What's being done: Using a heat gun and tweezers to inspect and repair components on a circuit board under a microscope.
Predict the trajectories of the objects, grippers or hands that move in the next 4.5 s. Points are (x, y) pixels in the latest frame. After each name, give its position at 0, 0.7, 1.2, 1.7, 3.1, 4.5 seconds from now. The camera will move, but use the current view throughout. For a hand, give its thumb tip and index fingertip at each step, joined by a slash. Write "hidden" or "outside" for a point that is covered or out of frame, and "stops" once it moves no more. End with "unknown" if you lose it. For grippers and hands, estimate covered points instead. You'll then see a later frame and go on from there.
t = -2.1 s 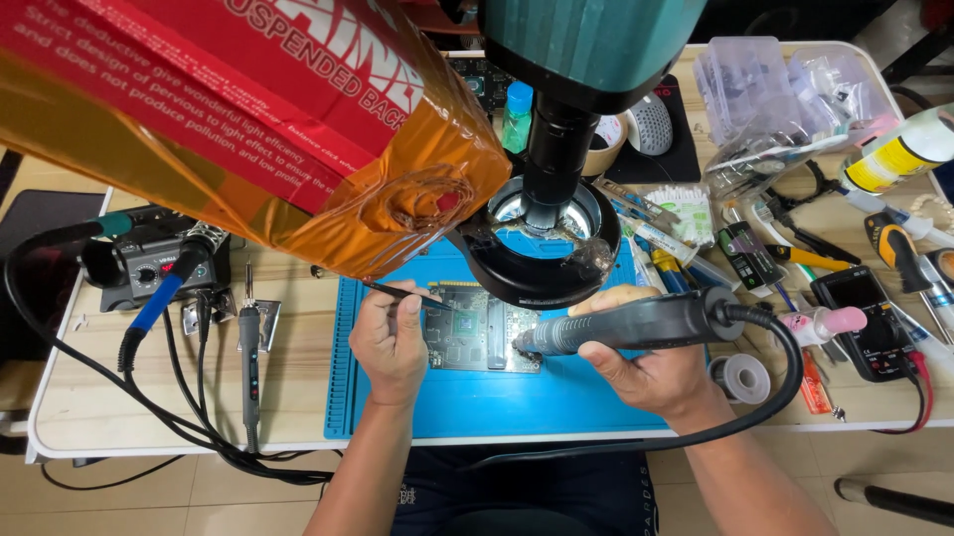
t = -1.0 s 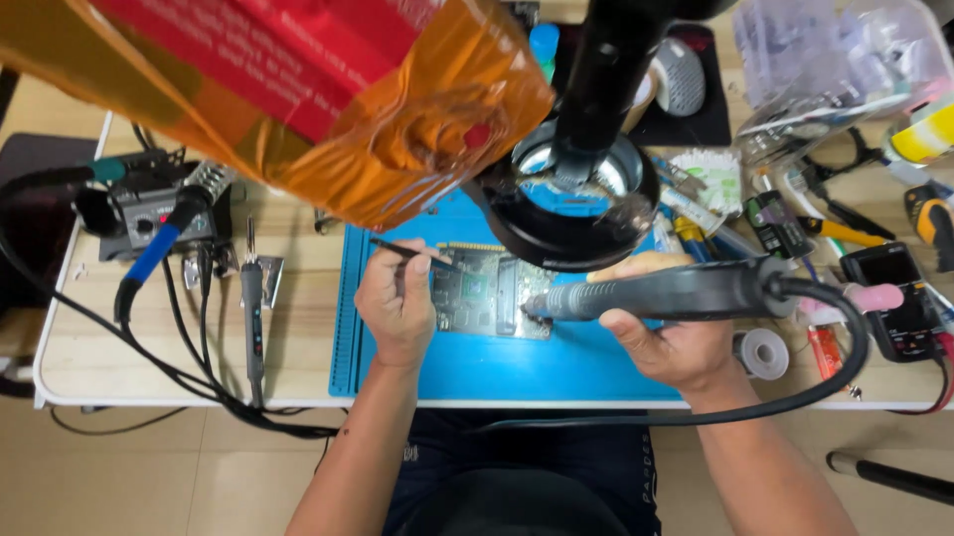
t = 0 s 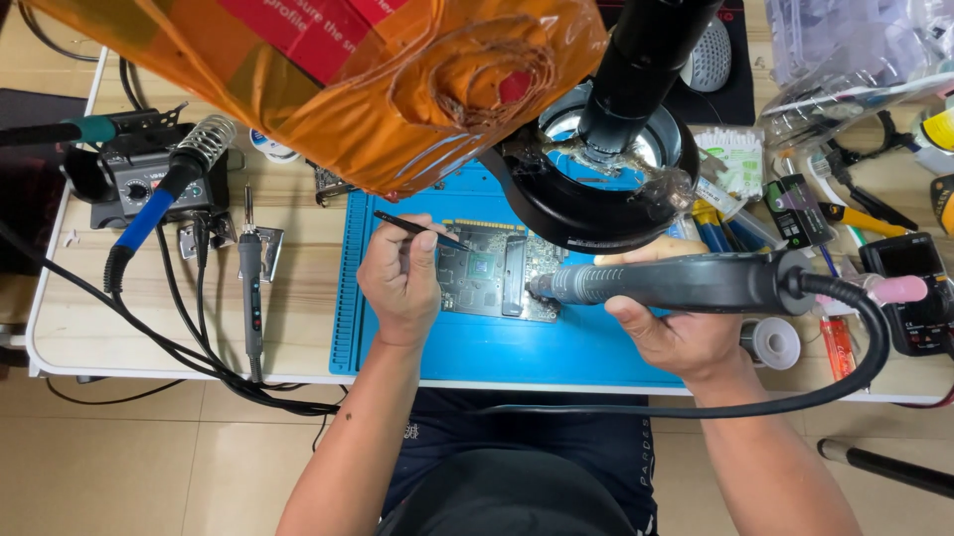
black hot air gun: (678, 283) (677, 290) (668, 290) (669, 284) (691, 284) (707, 300)
black tweezers: (419, 231) (419, 232) (423, 236) (421, 236) (425, 235) (508, 278)
left hand: (423, 230)/(428, 227) (422, 232)/(430, 230) (423, 236)/(428, 230) (424, 236)/(429, 233) (434, 238)/(436, 224) (525, 272)/(520, 278)
right hand: (596, 300)/(616, 255) (592, 308)/(613, 262) (597, 306)/(617, 270) (601, 301)/(621, 264) (616, 301)/(636, 260) (636, 303)/(659, 269)

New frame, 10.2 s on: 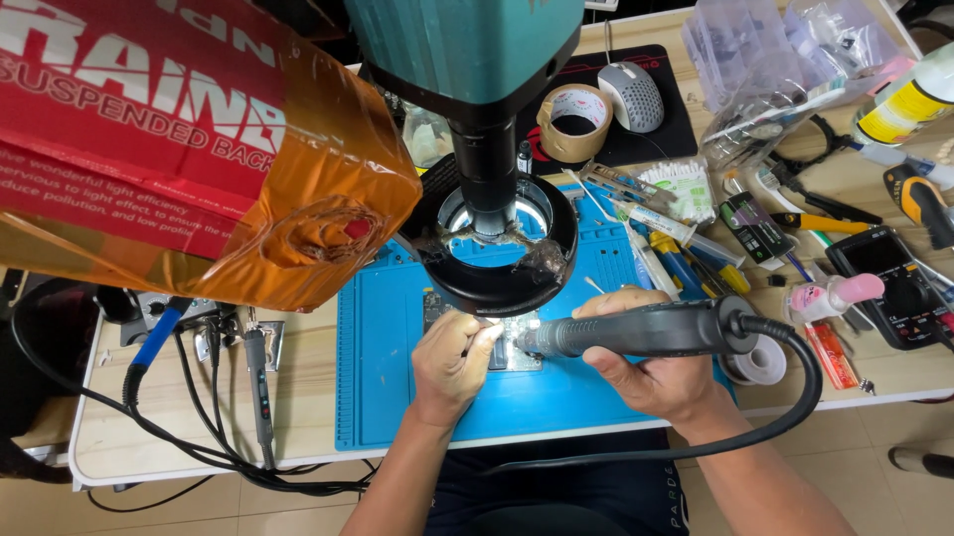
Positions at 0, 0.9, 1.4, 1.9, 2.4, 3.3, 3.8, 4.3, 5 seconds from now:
black hot air gun: (638, 331) (638, 327) (636, 326) (636, 319) (632, 314) (630, 298) (642, 295) (634, 308) (630, 309)
right hand: (588, 347)/(599, 313) (589, 343)/(601, 309) (587, 343)/(598, 309) (585, 337)/(596, 301) (580, 332)/(588, 295) (572, 326)/(578, 289) (576, 319)/(586, 284) (565, 330)/(580, 294) (570, 331)/(580, 295)

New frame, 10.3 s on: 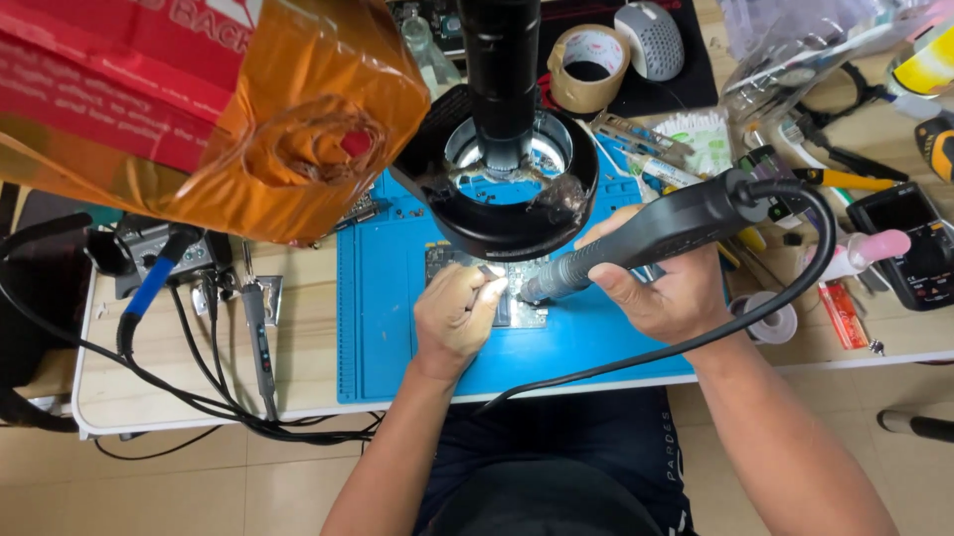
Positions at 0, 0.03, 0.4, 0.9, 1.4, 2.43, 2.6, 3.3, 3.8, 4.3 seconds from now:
black hot air gun: (650, 237) (648, 237) (646, 237) (643, 240) (634, 248) stops

